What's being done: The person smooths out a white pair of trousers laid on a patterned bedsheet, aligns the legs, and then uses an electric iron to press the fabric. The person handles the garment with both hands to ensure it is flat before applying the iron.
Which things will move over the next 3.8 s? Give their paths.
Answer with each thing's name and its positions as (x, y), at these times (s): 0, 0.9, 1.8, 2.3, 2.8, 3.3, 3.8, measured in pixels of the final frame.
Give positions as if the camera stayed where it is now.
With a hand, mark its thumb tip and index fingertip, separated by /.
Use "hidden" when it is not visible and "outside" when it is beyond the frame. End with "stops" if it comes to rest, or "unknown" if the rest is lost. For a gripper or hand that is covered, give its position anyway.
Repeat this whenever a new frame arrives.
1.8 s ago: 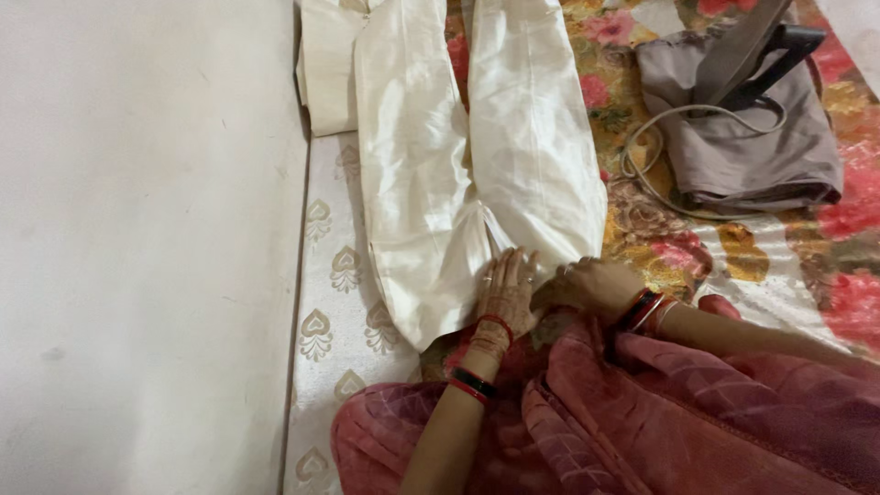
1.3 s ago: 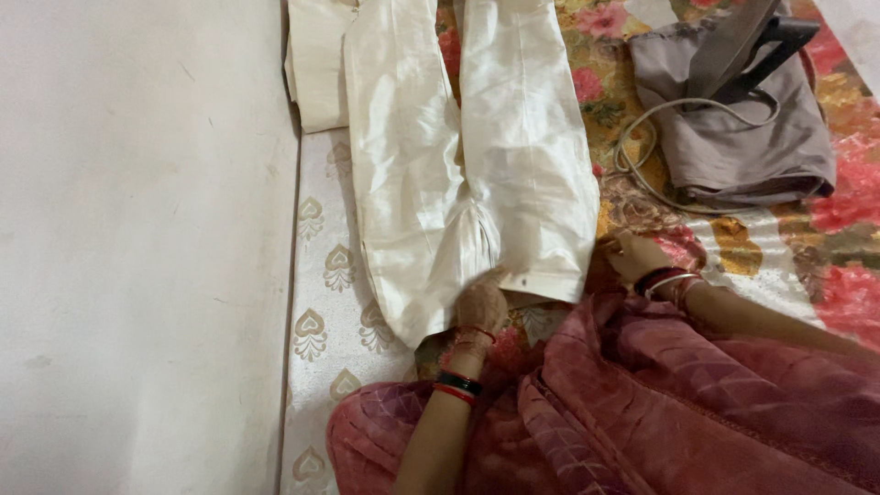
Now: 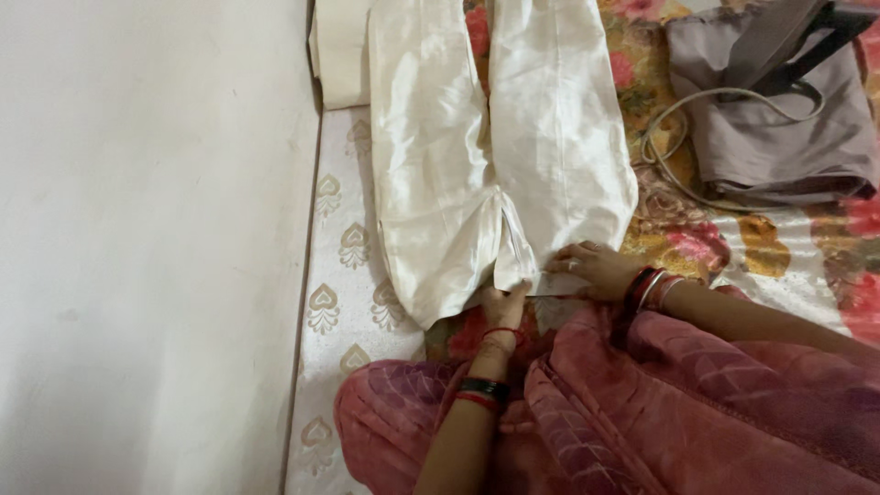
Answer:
left hand: (529, 281)/(520, 274) (508, 290)/(485, 236) (437, 233)/(467, 250) (485, 189)/(485, 191) (479, 187)/(472, 193) (513, 276)/(518, 255) (537, 296)/(521, 258)
right hand: (569, 294)/(544, 265) (538, 304)/(517, 262) (500, 205)/(504, 206) (493, 198)/(495, 192) (521, 281)/(520, 278) (520, 266)/(511, 268) (547, 296)/(543, 270)

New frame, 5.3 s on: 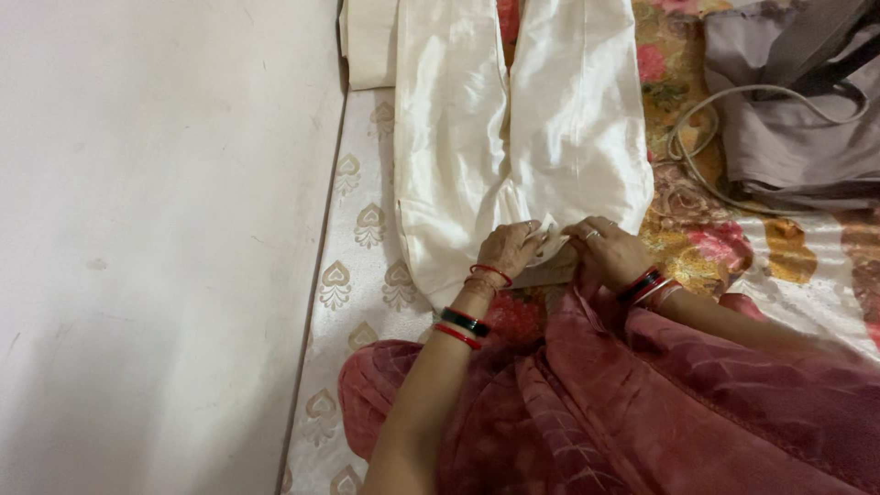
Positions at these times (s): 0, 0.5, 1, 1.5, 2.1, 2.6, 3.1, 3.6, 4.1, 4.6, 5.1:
white satin trousers: (517, 154) (511, 153) (515, 153) (514, 151) (515, 138) (515, 138) (515, 134) (513, 136) (515, 138) stops
left hand: (546, 234)/(541, 229) (546, 246)/(549, 243) (536, 242)/(543, 240) (545, 229)/(544, 230) (549, 226)/(545, 224) (547, 194)/(544, 198) (544, 186)/(548, 179) (541, 181)/(541, 186) (549, 181)/(545, 179) (535, 199)/(551, 177) (538, 208)/(556, 174)
right hand: (574, 243)/(569, 230) (571, 242)/(570, 234) (564, 233)/(566, 228) (559, 223)/(564, 205) (558, 222)/(551, 215) (565, 188)/(563, 186) (555, 187)/(553, 177) (562, 180)/(558, 171) (575, 175)/(571, 167) (555, 212)/(552, 198) (549, 219)/(547, 213)

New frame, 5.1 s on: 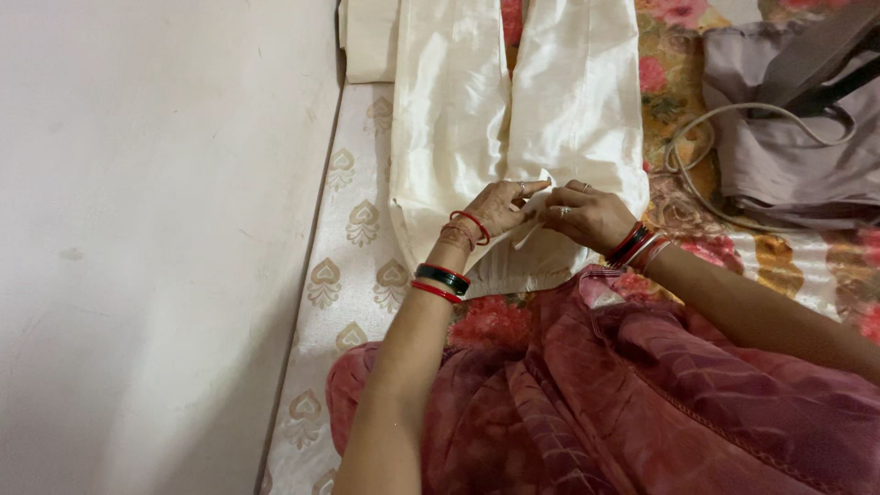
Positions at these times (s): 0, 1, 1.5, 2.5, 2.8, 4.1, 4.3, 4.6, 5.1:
white satin trousers: (516, 148) (520, 146) (519, 150) (518, 149) (514, 150) (511, 150) (511, 147) (509, 141) (511, 66)
left hand: (535, 213)/(555, 180) (558, 233)/(555, 196) (543, 218)/(559, 180) (522, 225)/(537, 197) (476, 215)/(485, 202) (406, 282)/(412, 246) (412, 288)/(425, 264) (405, 259)/(407, 252) (370, 168)/(391, 137)
right hand: (546, 225)/(544, 219) (556, 210)/(555, 200) (579, 205)/(576, 199) (579, 199)/(577, 191) (593, 198)/(587, 190) (605, 303)/(618, 285) (599, 286)/(597, 273) (590, 267)/(556, 259) (704, 82)/(706, 59)

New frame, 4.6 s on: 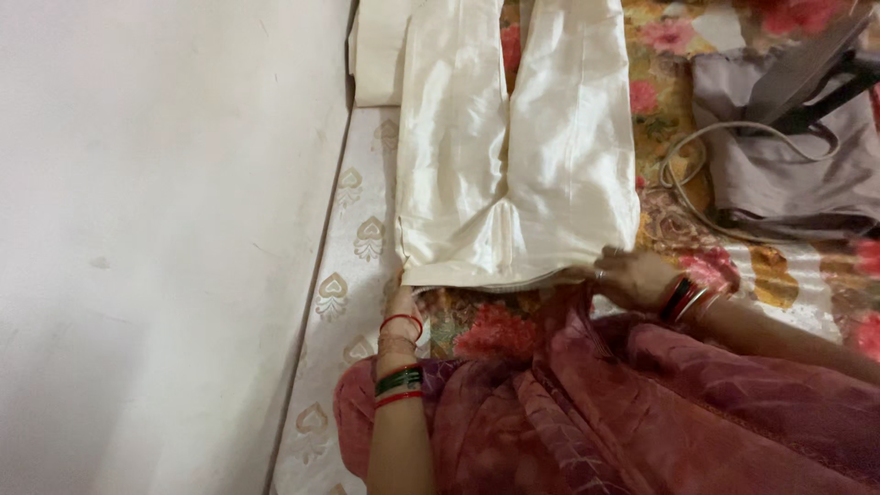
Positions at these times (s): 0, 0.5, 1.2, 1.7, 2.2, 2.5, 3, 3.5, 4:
white satin trousers: (516, 158) (524, 88) (540, 96) (550, 76) outside outside (557, 33) (555, 97) (555, 129)
left hand: (414, 271)/(415, 265) (388, 181)/(409, 152) (443, 154)/(442, 164) (445, 44)/(442, 34) outside outside (447, 143)/(447, 123) (456, 238)/(457, 218) (472, 285)/(464, 273)
right hand: (595, 279)/(562, 271) (702, 105)/(703, 84) (708, 63)/(703, 39) outside outside outside (666, 128)/(666, 122) (648, 228)/(628, 213) (661, 291)/(630, 265)

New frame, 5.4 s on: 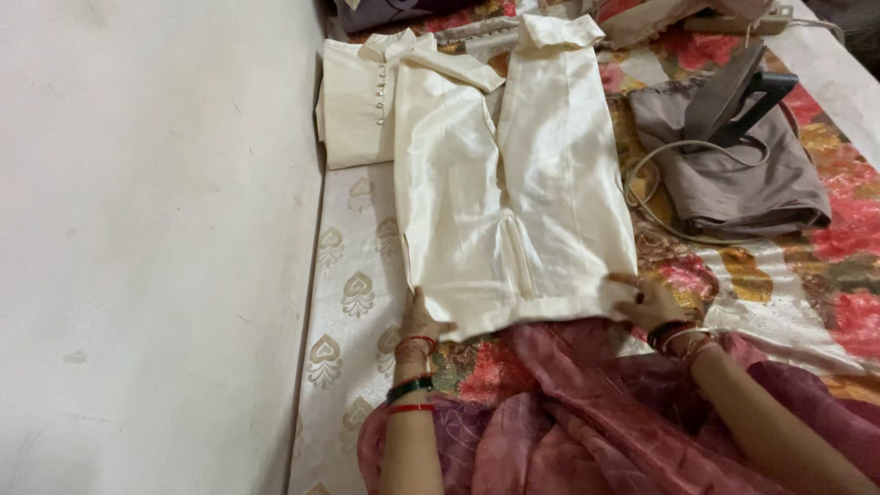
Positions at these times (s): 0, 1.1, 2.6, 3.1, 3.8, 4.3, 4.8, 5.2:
white satin trousers: (512, 193) (511, 205) (498, 201) (508, 209) (509, 206) (508, 202) (497, 216) (492, 223)
left hand: (458, 328)/(416, 286) (489, 278)/(464, 257) (481, 205)/(462, 183) (458, 229)/(435, 208) (428, 252)/(398, 237) (401, 209)/(388, 214) (359, 213)/(353, 224) (368, 211)/(361, 208)
right hand: (616, 308)/(612, 278) (553, 269)/(561, 239) (543, 186)/(563, 163) (585, 201)/(609, 179) (572, 247)/(600, 220) (449, 358)/(429, 301) (447, 351)/(424, 320) (449, 373)/(420, 339)

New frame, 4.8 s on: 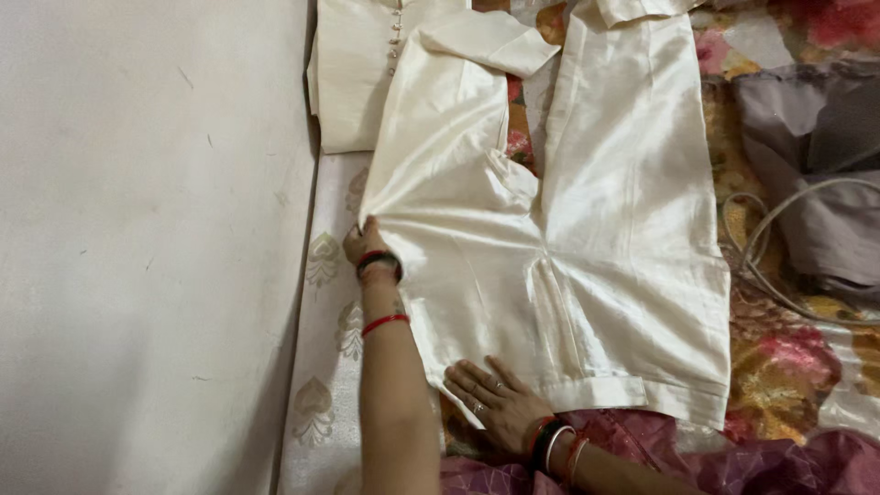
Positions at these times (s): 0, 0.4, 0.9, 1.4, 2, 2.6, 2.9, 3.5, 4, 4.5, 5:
white satin trousers: (547, 234) (542, 247) (542, 243) (558, 240) (554, 233) (551, 220) (548, 219) (546, 205) (546, 195) (535, 215) (543, 184)
left hand: (371, 210)/(364, 220) (381, 212)/(373, 204) (527, 235)/(528, 225) (563, 237)/(539, 202) (581, 184)/(550, 167) (572, 170)/(565, 163) (574, 164)/(565, 159) (577, 156)/(562, 143) (564, 157)/(540, 142) (560, 121)/(541, 123) (568, 104)/(554, 112)
right hand: (474, 418)/(447, 378) (475, 450)/(442, 411) (687, 222)/(703, 197) (724, 236)/(723, 213) (701, 230)/(732, 203) (647, 85)/(645, 83) (580, 70)/(596, 71) (587, 43)/(597, 50) (566, 11)/outside (682, 120)/(676, 120) (650, 106)/(650, 106)

